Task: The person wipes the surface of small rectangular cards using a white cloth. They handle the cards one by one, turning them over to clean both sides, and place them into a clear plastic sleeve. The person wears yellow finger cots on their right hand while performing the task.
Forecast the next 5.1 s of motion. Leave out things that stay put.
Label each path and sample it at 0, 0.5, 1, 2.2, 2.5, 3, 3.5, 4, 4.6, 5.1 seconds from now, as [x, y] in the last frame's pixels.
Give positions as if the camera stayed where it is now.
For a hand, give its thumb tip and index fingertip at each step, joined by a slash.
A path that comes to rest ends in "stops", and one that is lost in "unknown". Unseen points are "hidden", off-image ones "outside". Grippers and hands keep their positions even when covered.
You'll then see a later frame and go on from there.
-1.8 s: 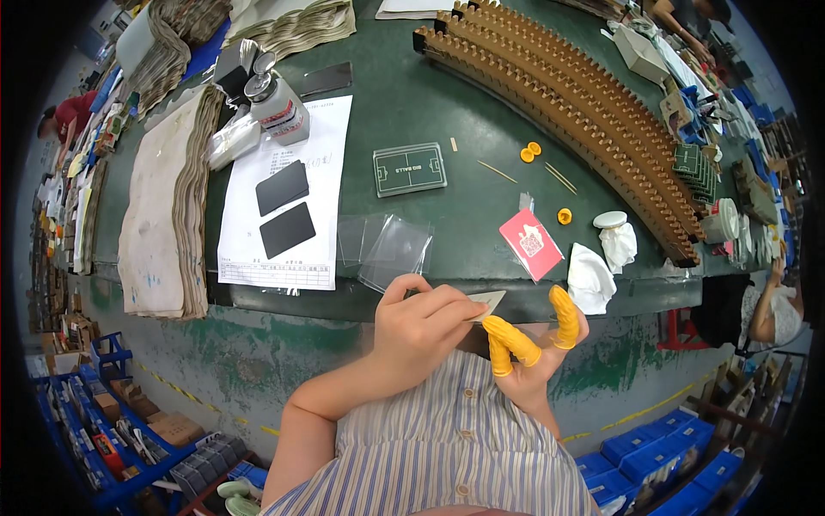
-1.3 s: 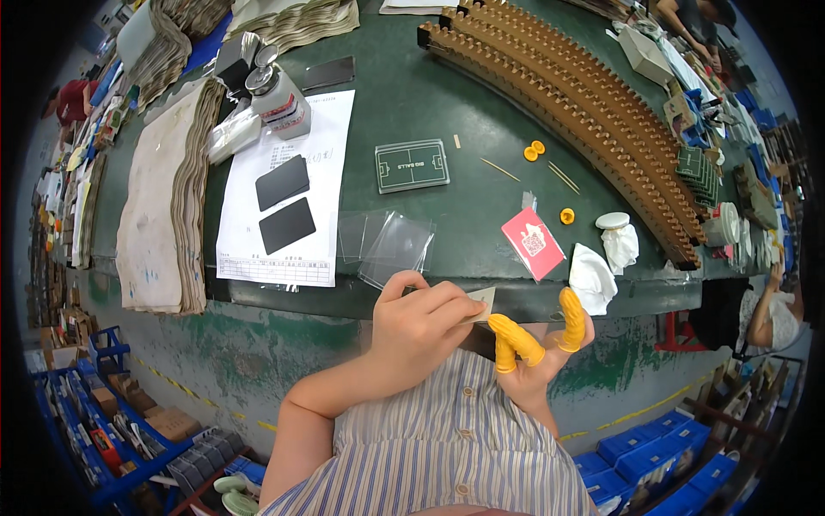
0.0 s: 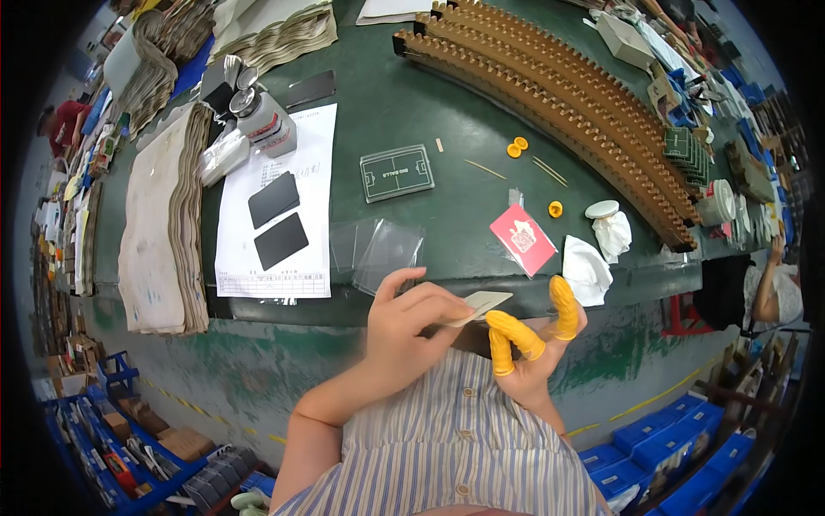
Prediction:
green and cream card: [473, 307] [475, 305] [469, 319] [468, 326] [465, 328] [481, 332] [489, 338] [483, 312] [505, 302] [507, 316]
left hand: [461, 318]/[464, 313] [461, 315]/[451, 315] [458, 323]/[444, 316] [468, 328]/[447, 324] [465, 331]/[443, 320] [470, 335]/[472, 329] [479, 335]/[477, 332] [466, 311]/[470, 304] [500, 314]/[502, 282] [503, 318]/[493, 302]
right hand: [491, 332]/[496, 314] [497, 326]/[555, 283] [479, 336]/[542, 275] [488, 347]/[563, 297] [494, 346]/[583, 304] [489, 347]/[561, 308] [487, 354]/[501, 332] [496, 347]/[498, 340] [501, 344]/[511, 332] [584, 293]/[617, 274]

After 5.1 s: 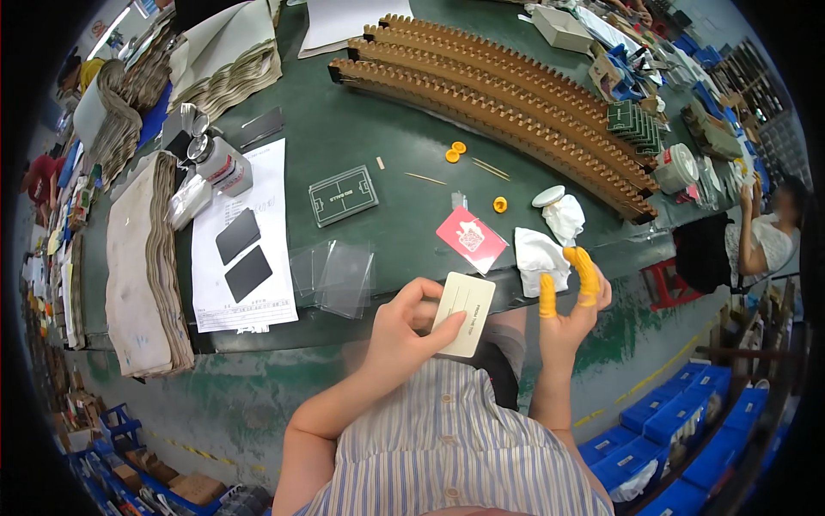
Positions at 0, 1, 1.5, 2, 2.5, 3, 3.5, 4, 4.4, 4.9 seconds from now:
green and cream card: [463, 315] [475, 323] [480, 340] [475, 342] [468, 337] [463, 317] [463, 297] [464, 302] [463, 298] [459, 296]
white wiping cloth: [541, 261] [556, 319] [513, 306] [529, 299] [524, 315] [539, 305] [546, 314] [535, 323] stops
left hand: [459, 317]/[448, 303] [473, 323]/[462, 312] [481, 343]/[471, 329] [472, 345]/[460, 331] [465, 337]/[452, 323] [460, 319]/[447, 301] [464, 302]/[451, 280] [466, 308]/[453, 288] [464, 305]/[447, 287] [465, 302]/[444, 286]
right hand: [542, 281]/[573, 257] [591, 288]/[579, 295] [515, 323]/[509, 304] [525, 308]/[520, 292] [518, 325]/[518, 312] [533, 308]/[531, 296] [540, 313]/[544, 299] [523, 329]/[525, 322] [522, 321]/[527, 315] [533, 321]/[530, 306]

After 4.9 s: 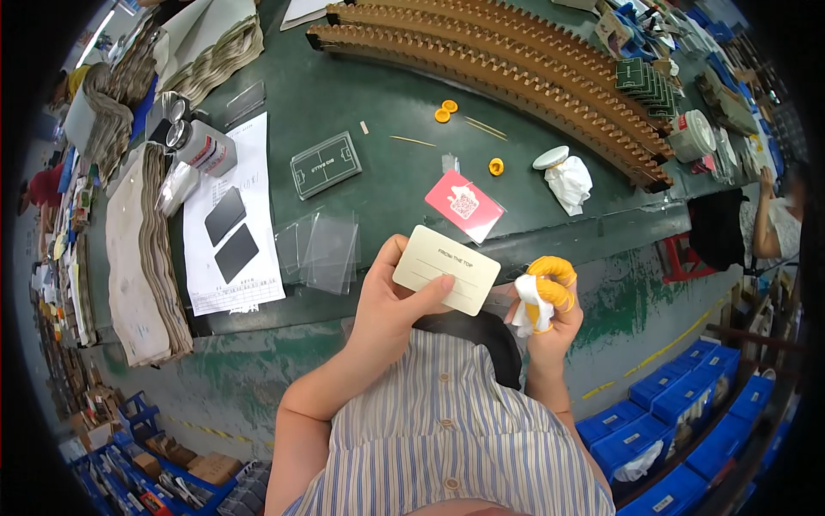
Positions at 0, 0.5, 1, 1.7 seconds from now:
green and cream card: [446, 270] [439, 275] [461, 289] [470, 297]
white wiping cloth: [532, 303] [539, 284] [544, 268] [523, 264]
left hand: [452, 277]/[430, 259] [447, 281]/[427, 260] [448, 301]/[451, 311] [441, 288]/[441, 265]
right hand: [532, 296]/[529, 280] [529, 284]/[524, 259] [534, 282]/[524, 258] [476, 293]/[501, 244]

